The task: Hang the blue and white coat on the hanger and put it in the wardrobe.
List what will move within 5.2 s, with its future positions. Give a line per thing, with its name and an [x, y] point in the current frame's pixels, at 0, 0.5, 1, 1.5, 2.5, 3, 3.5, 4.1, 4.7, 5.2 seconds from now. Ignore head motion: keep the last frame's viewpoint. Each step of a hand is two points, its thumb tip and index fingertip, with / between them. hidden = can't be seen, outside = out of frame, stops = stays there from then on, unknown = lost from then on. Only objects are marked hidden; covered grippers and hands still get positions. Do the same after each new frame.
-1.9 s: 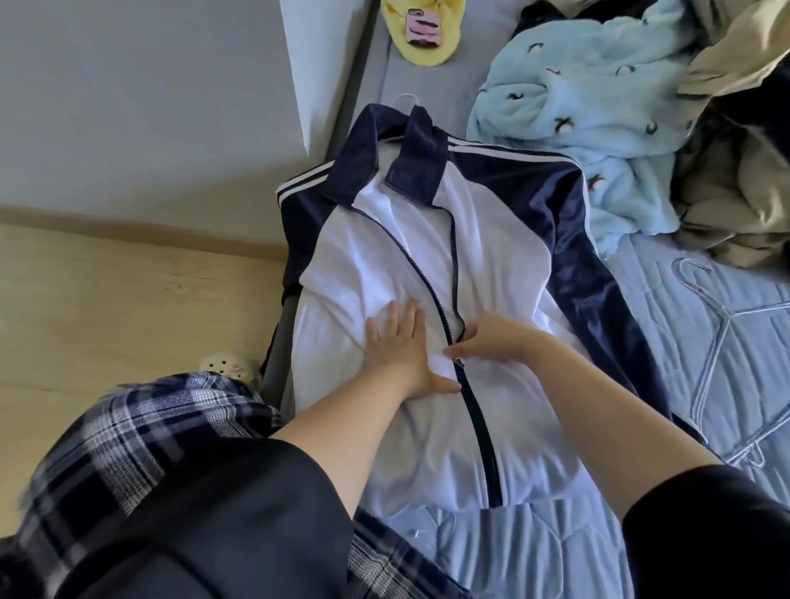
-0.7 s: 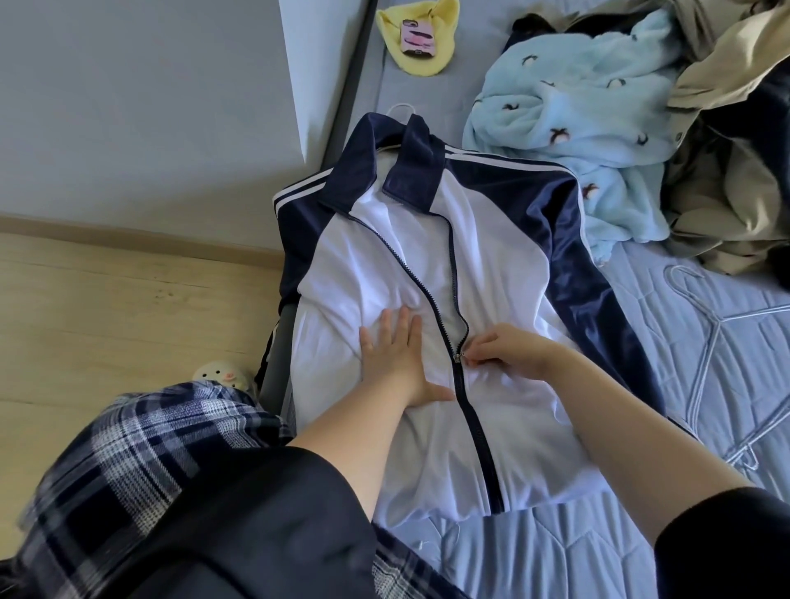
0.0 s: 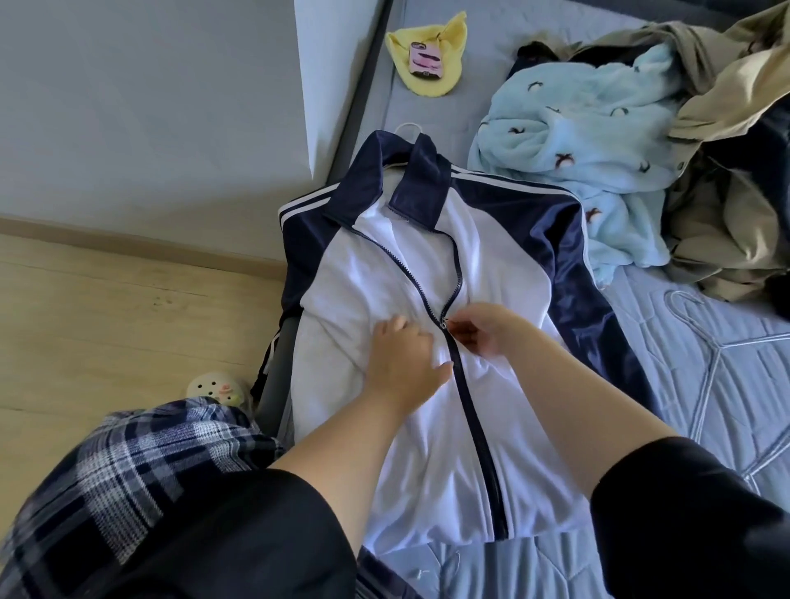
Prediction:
navy and white zip jacket: [447, 340] [445, 338] [445, 329] [439, 325] [435, 330] [443, 340] [441, 333] [171, 69] hidden hidden
white clothes hanger: [410, 127] [410, 127] [410, 127] [410, 127] [410, 127] [410, 127] [360, 115] hidden hidden hidden
left hand: [452, 363]/[426, 347] [445, 369]/[431, 367] [441, 321]/[406, 289] [443, 323]/[386, 265] [441, 322]/[393, 264] [441, 320]/[394, 266] [395, 233]/[393, 238] outside unknown
right hand: [450, 327]/[449, 326] [455, 321]/[451, 313] [431, 275]/[435, 272] [440, 266]/[435, 261] [415, 141]/[407, 136] [462, 191]/[466, 186] [420, 174]/[437, 177] unknown

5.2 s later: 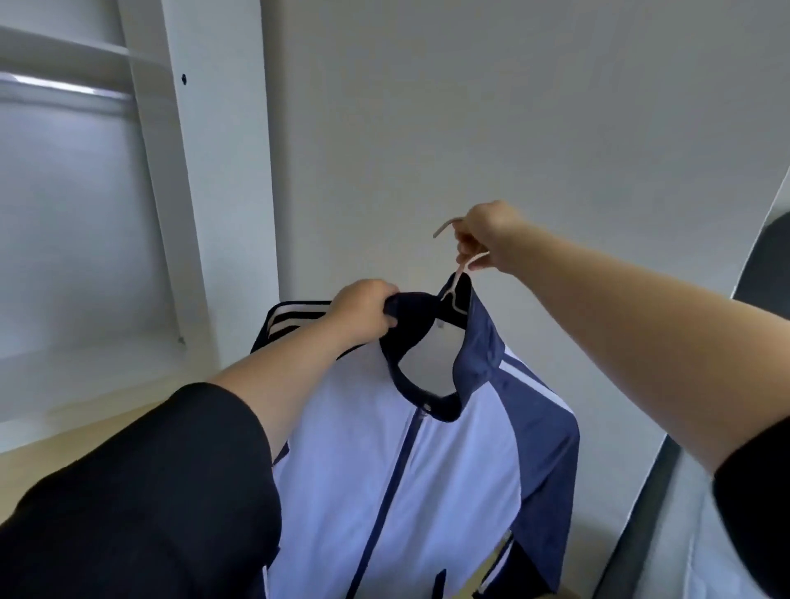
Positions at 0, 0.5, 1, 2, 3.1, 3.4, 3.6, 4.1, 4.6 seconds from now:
navy and white zip jacket: [407, 469] [413, 474] [338, 365] [50, 51] outside outside outside outside outside
white clothes hanger: [459, 272] [425, 284] [350, 283] outside outside outside outside outside outside
left hand: [393, 320]/[394, 308] [375, 300]/[377, 290] [335, 305]/[330, 316] [7, 20]/[11, 28] outside outside outside outside outside
right hand: [465, 227]/[457, 236] [421, 231]/[410, 238] [353, 250]/[346, 261] [119, 58]/[124, 83] outside outside outside outside outside

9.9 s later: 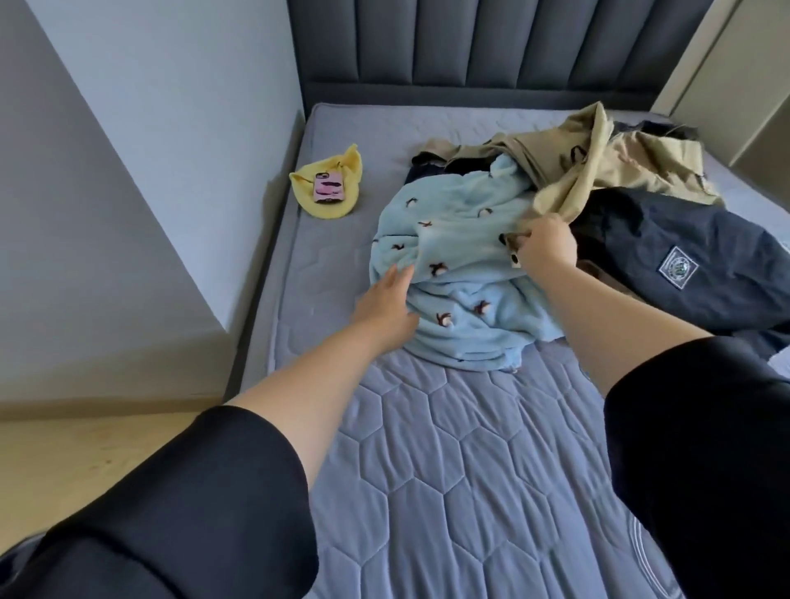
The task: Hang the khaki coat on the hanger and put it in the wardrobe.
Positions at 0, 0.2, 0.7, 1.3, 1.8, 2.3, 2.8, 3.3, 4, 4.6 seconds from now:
khaki and black coat: [660, 228] [607, 250] [490, 368] [443, 392] [411, 406] [433, 410] [403, 434] [334, 414] [361, 417] [316, 417]
left hand: [413, 308]/[409, 262] [349, 295]/[349, 290] [288, 416]/[299, 430] [259, 464]/[275, 458] [142, 374]/[168, 354] [237, 374]/[241, 355] [230, 354]/[244, 334] [190, 409]/[176, 406] [200, 411]/[204, 416] [123, 373]/[117, 392]
right hand: [528, 239]/[533, 237] [424, 261]/[422, 274] [327, 406]/[352, 396] [308, 408]/[307, 403] [269, 368]/[264, 369] [306, 376]/[351, 303] [312, 370]/[314, 375] [245, 365]/[251, 345] [318, 412]/[314, 378] [287, 371]/[264, 366]

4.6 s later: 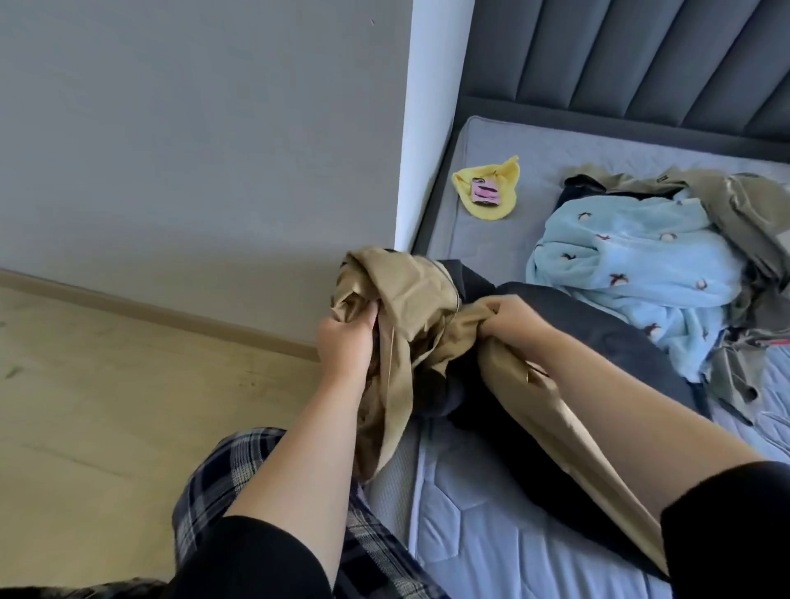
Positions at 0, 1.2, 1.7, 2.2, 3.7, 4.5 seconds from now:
khaki and black coat: [518, 377] [472, 359] [467, 363] [468, 372] [459, 340] outside
left hand: [371, 298]/[369, 311] [406, 343]/[394, 330] [382, 332]/[390, 293] [403, 329]/[394, 361] [324, 253]/[343, 244] unknown
right hand: [482, 334]/[462, 325] [463, 341]/[448, 333] [490, 320]/[472, 311] [437, 326]/[436, 288] [402, 273]/[395, 265] outside

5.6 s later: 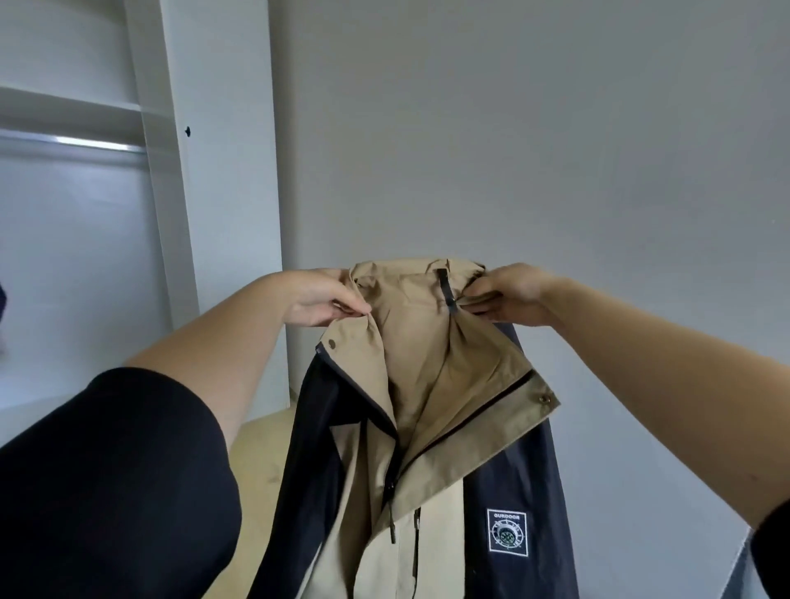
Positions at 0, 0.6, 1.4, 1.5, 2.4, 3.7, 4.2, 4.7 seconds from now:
khaki and black coat: [420, 463] [427, 425] [517, 451] [542, 442] outside outside outside outside
left hand: [365, 314]/[379, 298] [411, 260]/[392, 254] [463, 250]/[450, 258] [497, 210]/[481, 217] outside outside outside outside
right hand: [465, 300]/[463, 296] [485, 261]/[485, 274] [614, 259]/[592, 268] [671, 223]/[645, 234] unknown

